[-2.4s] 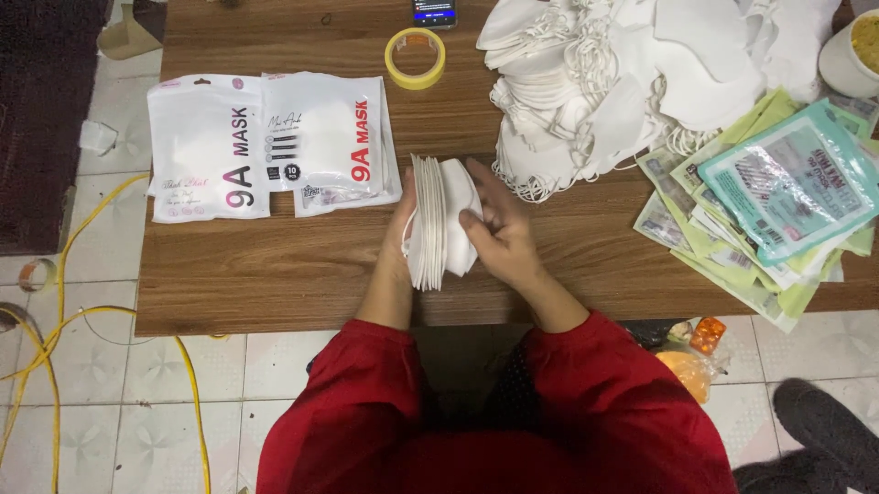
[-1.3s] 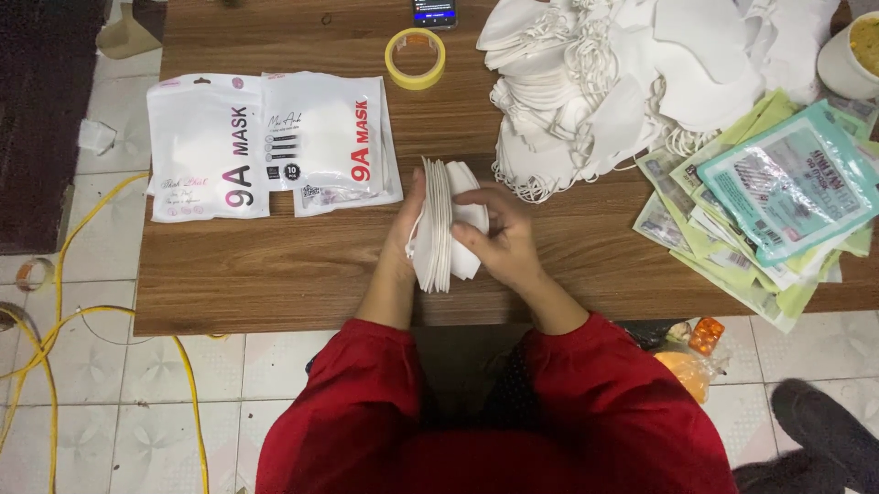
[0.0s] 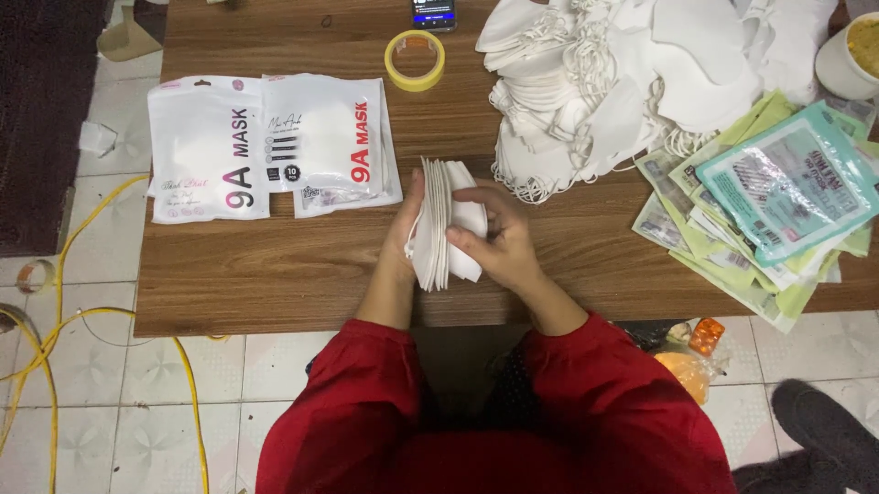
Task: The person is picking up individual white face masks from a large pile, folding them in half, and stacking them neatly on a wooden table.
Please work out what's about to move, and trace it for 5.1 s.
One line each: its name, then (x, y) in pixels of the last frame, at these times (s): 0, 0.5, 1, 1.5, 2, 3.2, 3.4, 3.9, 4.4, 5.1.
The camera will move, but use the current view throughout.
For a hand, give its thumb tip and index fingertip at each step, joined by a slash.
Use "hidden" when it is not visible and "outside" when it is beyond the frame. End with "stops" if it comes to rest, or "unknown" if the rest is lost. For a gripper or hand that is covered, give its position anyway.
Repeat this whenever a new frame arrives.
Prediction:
stack of folded white masks: (444, 224) (444, 223) (446, 224) (445, 223) (447, 224) (449, 225) (451, 224) (452, 225) (454, 225) (490, 178)
left hand: (400, 195)/(442, 196) (421, 174)/(460, 177) (425, 171)/(459, 174) (427, 171)/(452, 171) (428, 168)/(457, 169) (432, 166)/(457, 170) (437, 167)/(460, 171) (437, 165)/(463, 172) (441, 165)/(455, 168) (395, 154)/(427, 168)
right hand: (446, 230)/(455, 194) (469, 208)/(468, 169) (450, 228)/(458, 196) (446, 231)/(456, 190) (477, 208)/(465, 192) (469, 209)/(470, 177) (468, 209)/(465, 185) (467, 213)/(470, 183) (468, 209)/(471, 182) (515, 172)/(513, 150)

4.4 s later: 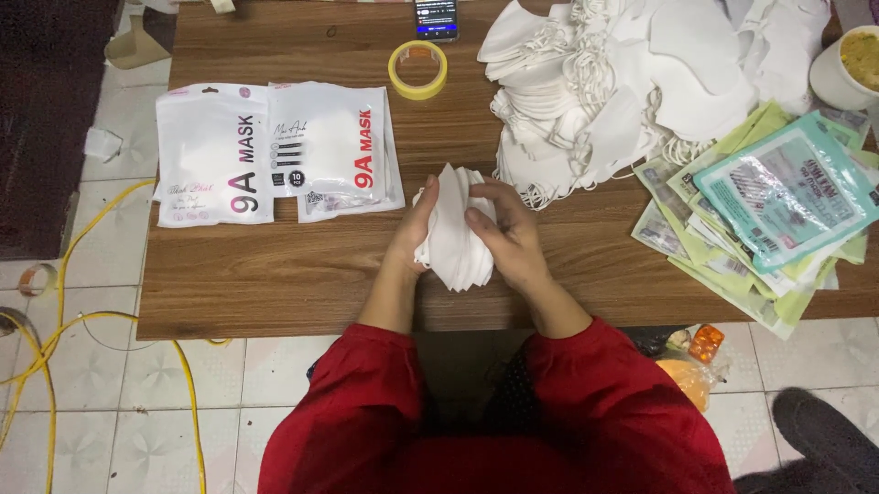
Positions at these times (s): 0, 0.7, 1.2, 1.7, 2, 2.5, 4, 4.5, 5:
stack of folded white masks: (455, 228) (490, 183) (471, 185) (463, 202) (467, 203) (465, 205) (331, 183) (484, 238) (575, 198)
teal mask pouch: (786, 189) (786, 189) (786, 189) (786, 189) (786, 189) (786, 189) (481, 273) (450, 292) (448, 283)
left hand: (442, 169)/(456, 173) (398, 159)/(429, 173) (461, 222)/(450, 198) (466, 235)/(450, 192) (463, 219)/(461, 191) (472, 212)/(459, 188) (360, 207)/(374, 197) (470, 269)/(467, 247) (527, 279)/(489, 233)
right hand: (469, 212)/(472, 186) (514, 176)/(512, 156) (482, 185)/(505, 158) (466, 221)/(481, 168) (476, 226)/(488, 163) (473, 220)/(492, 158) (446, 242)/(450, 230) (510, 249)/(495, 223) (564, 201)/(573, 187)

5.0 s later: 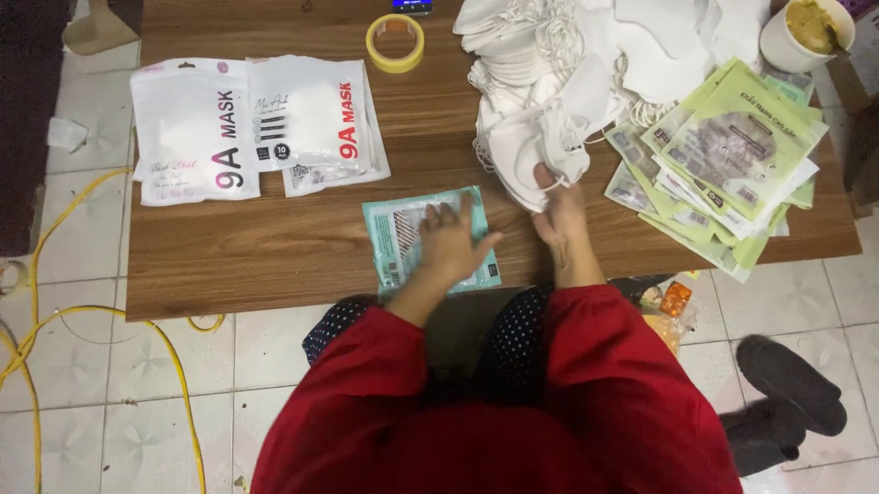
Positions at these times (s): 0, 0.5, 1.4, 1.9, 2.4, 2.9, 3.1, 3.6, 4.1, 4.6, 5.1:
stack of folded white masks: (544, 154) (550, 155) (470, 220) (467, 236) (434, 246) (423, 275) hidden hidden hidden hidden hidden
teal mask pouch: (429, 243) (427, 240) (411, 244) (406, 247) (439, 250) (436, 267) (369, 197) (247, 102) (203, 105) stops
white face mask: (528, 142) (528, 142) (528, 142) (528, 142) (528, 142) (528, 142) (528, 142) (528, 142) (495, 102) (450, 155) (443, 153)
left hand: (502, 234)/(465, 194) (476, 248)/(473, 206) (429, 210)/(429, 198) (445, 232)/(436, 197) (502, 269)/(512, 227) (397, 248)/(394, 238) (309, 194)/(302, 188) (185, 116)/(130, 99) (417, 133)/(402, 111) (430, 160)/(419, 131) (416, 146)/(421, 138)
right hand: (533, 155)/(542, 144) (541, 160)/(552, 144) (469, 233)/(467, 215) (468, 245)/(460, 231) (464, 250)/(450, 237) (442, 243)/(435, 223) (472, 173)/(471, 151) (537, 138)/(534, 133) (483, 141)/(496, 114) (461, 160)/(447, 149) (565, 72)/(592, 34)

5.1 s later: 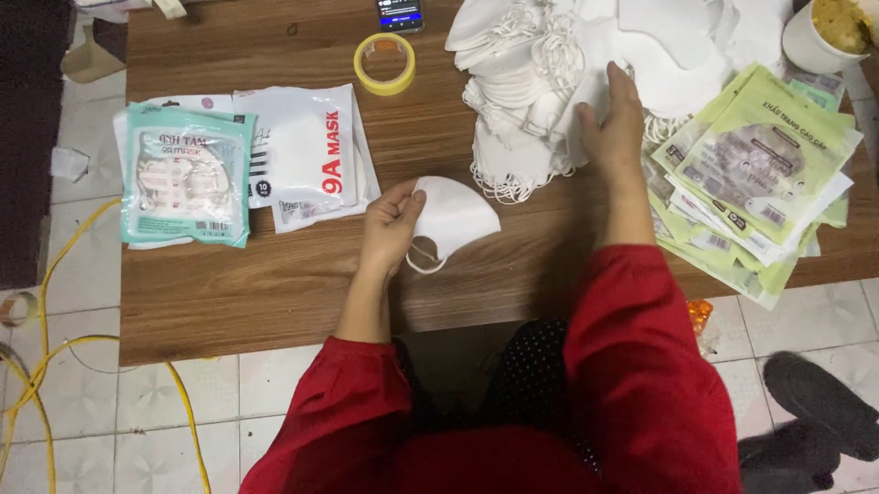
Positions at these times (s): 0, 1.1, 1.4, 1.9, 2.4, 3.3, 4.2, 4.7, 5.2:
white face mask: (450, 215) (452, 200) (450, 217) (451, 217) (442, 195) (386, 196) (399, 206) (423, 215) (434, 218)
white face mask: (588, 110) (508, 216) (464, 232) (459, 229) (432, 204) (406, 190) (413, 199) (429, 208) (435, 212)
small bunch of white masks: hidden hidden hidden hidden (616, 69) (470, 173) (484, 207) (519, 190) (519, 190)
white face mask: hidden hidden hidden hidden hidden hidden hidden (509, 193) (482, 234)
left hand: (421, 194)/(426, 182) (417, 192)/(423, 186) (437, 202)/(445, 198) (435, 202)/(440, 199) (406, 187)/(411, 180) (368, 177)/(373, 168) (376, 179)/(382, 173) (394, 186)/(398, 181) (421, 193)/(425, 189)
right hand: (584, 105)/(613, 64) (505, 195)/(504, 185) (454, 204)/(459, 192) (460, 196)/(461, 186) (593, 94)/(612, 107) (557, 157)/(564, 143) (516, 179)/(517, 158) (517, 184)/(520, 178) (475, 203)/(476, 187)

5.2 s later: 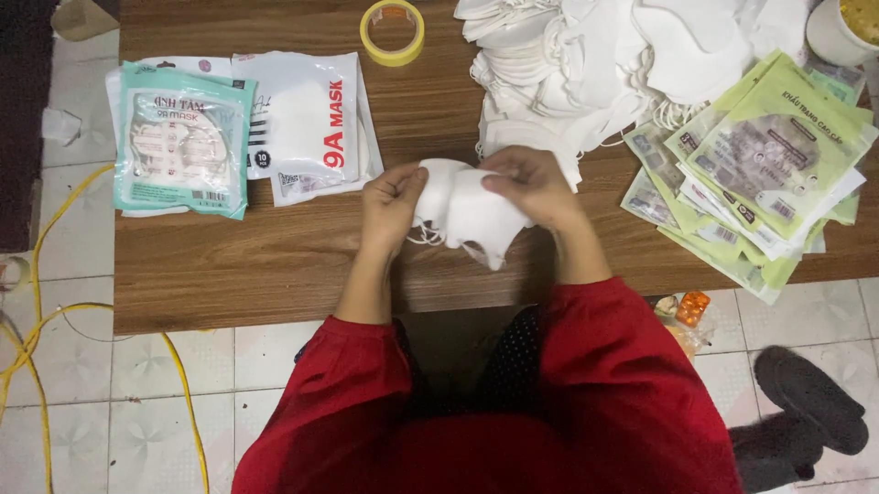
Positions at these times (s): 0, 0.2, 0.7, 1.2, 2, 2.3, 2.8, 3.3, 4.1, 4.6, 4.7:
white face mask: (486, 214) (463, 215) (460, 214) (436, 194) hidden hidden hidden hidden hidden hidden hidden
white face mask: hidden hidden hidden (516, 170) (460, 216) (459, 216) (457, 209) (449, 202) hidden hidden hidden
white face mask: hidden hidden hidden hidden hidden hidden hidden (517, 167) (467, 216) (461, 214) (460, 213)
left hand: (424, 169)/(428, 166) (431, 174)/(437, 172) (442, 180)/(444, 176) (411, 169)/(414, 163) (433, 174)/(439, 169) (434, 175)/(442, 174) (435, 176)/(435, 171) (427, 172)/(426, 166) (432, 177)/(433, 169) (446, 183)/(443, 171) (439, 180)/(437, 171)
right hand: (481, 181)/(482, 165) (462, 178)/(466, 166) (459, 181)/(461, 171) (526, 170)/(529, 151) (451, 188)/(460, 180) (450, 185)/(461, 181) (478, 165)/(481, 159) (527, 168)/(530, 150) (464, 189)/(472, 176) (454, 185)/(466, 181) (470, 168)/(473, 162)

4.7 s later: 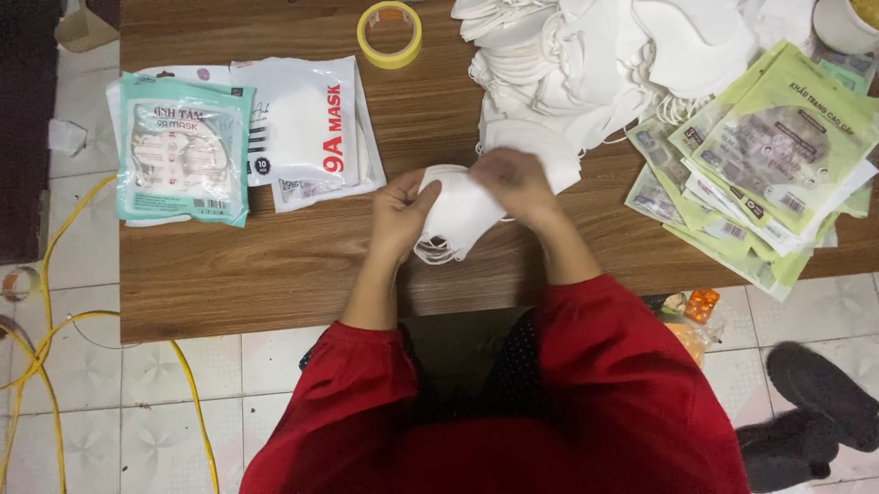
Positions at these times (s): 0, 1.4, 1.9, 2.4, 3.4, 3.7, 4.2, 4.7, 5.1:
white face mask: hidden (465, 218) (455, 206) (452, 203) hidden hidden hidden hidden hidden
white face mask: hidden hidden (520, 157) (517, 159) (464, 217) (462, 209) (459, 201) (440, 190) hidden
white face mask: hidden hidden hidden hidden hidden hidden (517, 157) (517, 157) (468, 214)
left hand: (439, 182)/(436, 172) (435, 177)/(442, 171) (430, 178)/(427, 168) (426, 176)/(425, 164) (436, 175)/(445, 170) (433, 179)/(430, 167) (421, 177)/(434, 165) (412, 176)/(427, 161) (432, 171)/(441, 171)
right hand: (469, 169)/(473, 162) (456, 189)/(463, 183) (508, 154)/(513, 138) (519, 164)/(524, 145) (450, 194)/(464, 184) (460, 181)/(470, 167) (526, 162)/(535, 131) (524, 151)/(538, 140) (463, 194)/(471, 182)

